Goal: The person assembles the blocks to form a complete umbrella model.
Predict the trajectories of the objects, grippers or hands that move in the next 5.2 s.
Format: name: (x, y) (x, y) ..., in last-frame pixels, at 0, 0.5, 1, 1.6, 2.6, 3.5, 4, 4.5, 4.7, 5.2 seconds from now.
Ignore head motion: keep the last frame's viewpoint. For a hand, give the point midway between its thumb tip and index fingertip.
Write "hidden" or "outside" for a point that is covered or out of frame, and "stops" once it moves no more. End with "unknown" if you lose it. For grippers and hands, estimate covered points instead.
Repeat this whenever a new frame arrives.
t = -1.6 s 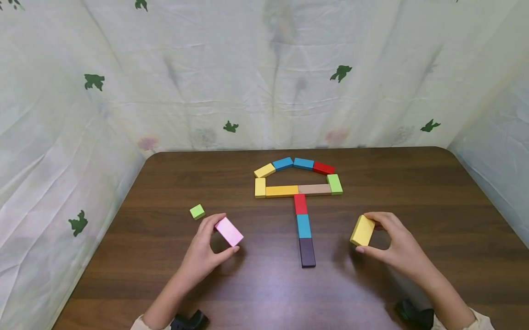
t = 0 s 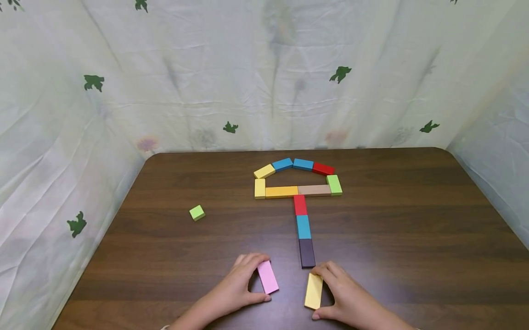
yellow rectangular block: (314, 291) (311, 294) (306, 289) (303, 284) stops
left hand: (263, 278) (263, 278) (263, 278) (263, 277) (264, 271) (269, 268) (230, 224) (197, 211) (192, 211) (191, 214)
right hand: (302, 294) (304, 291) (301, 283) (300, 280) (296, 271) stops

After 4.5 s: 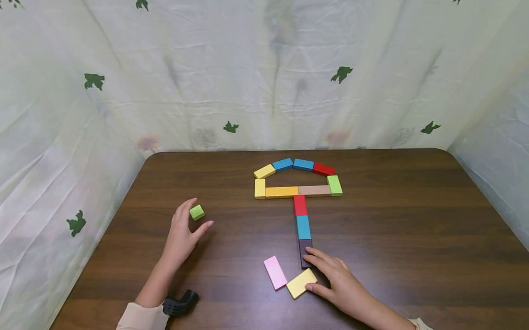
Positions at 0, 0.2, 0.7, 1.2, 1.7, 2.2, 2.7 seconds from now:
small green square block: (197, 213) (197, 213) (197, 214) (198, 212) (220, 210) (243, 217) (261, 235)
left hand: (197, 211) (192, 211) (191, 214) (190, 212) (213, 211) (236, 218) (254, 234)

